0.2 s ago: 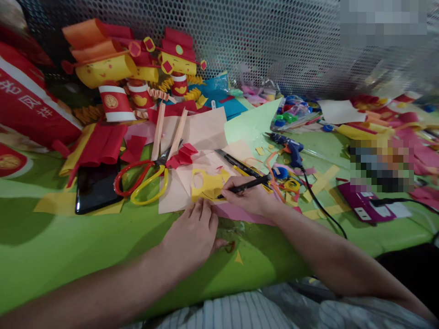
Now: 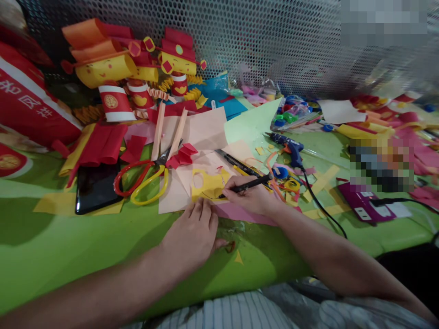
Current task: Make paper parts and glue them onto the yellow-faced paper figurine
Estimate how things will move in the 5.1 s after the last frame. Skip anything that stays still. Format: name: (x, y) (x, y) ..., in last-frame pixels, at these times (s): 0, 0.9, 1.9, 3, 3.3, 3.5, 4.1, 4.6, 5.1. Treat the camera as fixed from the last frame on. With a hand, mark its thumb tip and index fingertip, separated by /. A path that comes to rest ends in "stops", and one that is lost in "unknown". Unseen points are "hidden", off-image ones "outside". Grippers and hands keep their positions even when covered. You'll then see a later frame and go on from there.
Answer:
black pen: (246, 186) (250, 183) (260, 171) (235, 185) stops
right hand: (224, 191)/(228, 198) (228, 189)/(232, 194) (237, 171)/(236, 175) (213, 189)/(217, 190) (212, 189)/(215, 191) (211, 190)/(213, 191) (212, 190)/(215, 192) (212, 190)/(217, 193) (213, 186)/(219, 190)

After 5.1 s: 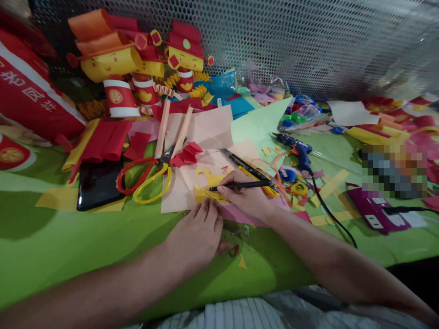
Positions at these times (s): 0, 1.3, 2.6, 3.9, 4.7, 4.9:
black pen: (240, 186) (239, 186) (246, 185) stops
right hand: (218, 187)/(223, 191) (217, 188)/(222, 190) (224, 186)/(229, 191) stops

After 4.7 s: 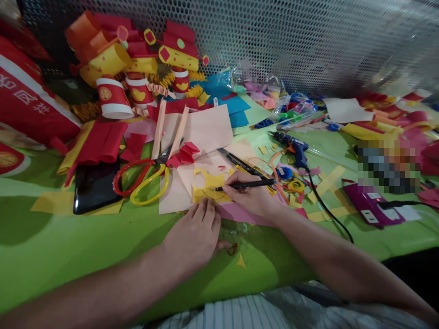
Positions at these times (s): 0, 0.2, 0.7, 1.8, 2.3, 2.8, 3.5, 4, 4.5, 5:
black pen: (246, 185) (246, 185) (248, 183) (252, 182) (254, 182) (255, 181) (256, 179) stops
right hand: (223, 187)/(227, 191) (223, 186)/(229, 191) (225, 186)/(228, 189) (230, 185)/(233, 189) (232, 185)/(236, 189) (231, 185)/(239, 189) (230, 182)/(239, 187) (232, 183)/(240, 184) (231, 182)/(241, 183) (236, 182)/(242, 184)

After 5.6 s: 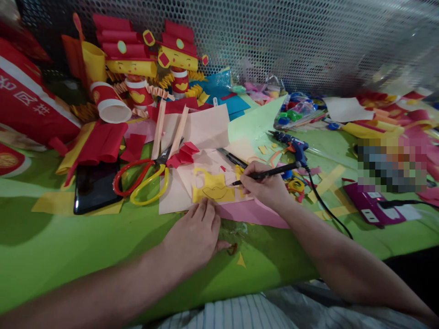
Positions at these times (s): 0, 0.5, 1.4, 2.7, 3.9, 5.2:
black pen: (265, 174) (258, 177) (262, 174) (252, 181) stops
right hand: (239, 179)/(246, 182) (236, 183)/(242, 186) (237, 177)/(243, 181) (228, 183)/(234, 186) (231, 184)/(237, 189) (229, 184)/(233, 188)

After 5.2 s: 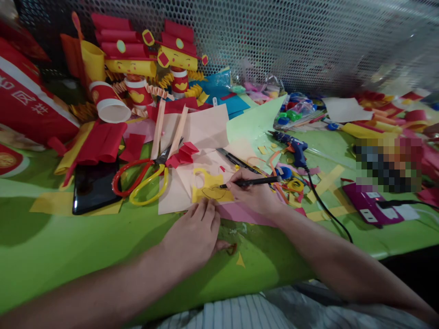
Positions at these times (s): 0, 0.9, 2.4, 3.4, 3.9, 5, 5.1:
black pen: (250, 182) (257, 177) (223, 184) (233, 184) stops
yellow paper piece with drawn outline: (211, 186) (211, 186) (207, 185) (203, 173) (216, 179) (239, 168) (241, 162)
scissors with red and yellow handles: (151, 171) (151, 171) (151, 171) (151, 171) (151, 171) (159, 165) (158, 162)
left hand: (227, 241)/(216, 211) (225, 241)/(214, 212) (199, 187)/(194, 177) (189, 175)/(186, 181) (204, 184)/(203, 175) (160, 175)/(159, 165) (153, 181)/(149, 166)
right hand: (229, 184)/(233, 188) (231, 176)/(236, 180) (221, 197)/(215, 178) (227, 177)/(220, 175) (222, 193)/(225, 188) (238, 174)/(237, 170) (243, 164)/(243, 167)

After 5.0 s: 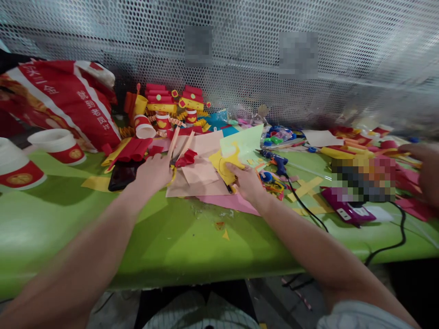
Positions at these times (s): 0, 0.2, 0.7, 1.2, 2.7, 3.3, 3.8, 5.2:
yellow paper piece with drawn outline: (226, 163) (228, 161) (231, 156) (221, 157) (217, 163) (221, 171) (244, 155) (236, 163)
scissors with red and yellow handles: (171, 165) (170, 165) (165, 141) hidden (196, 159) (202, 163) (201, 163) (206, 170)
left hand: (172, 169)/(172, 164) (166, 175)/(164, 166) (167, 157)/(161, 144) unknown
right hand: (223, 164)/(226, 166) (228, 159)/(230, 166) (235, 156)/(234, 162) (226, 159)/(213, 163) (227, 164)/(225, 165) (216, 179)/(217, 177) (239, 154)/(238, 156) (229, 163)/(231, 165)

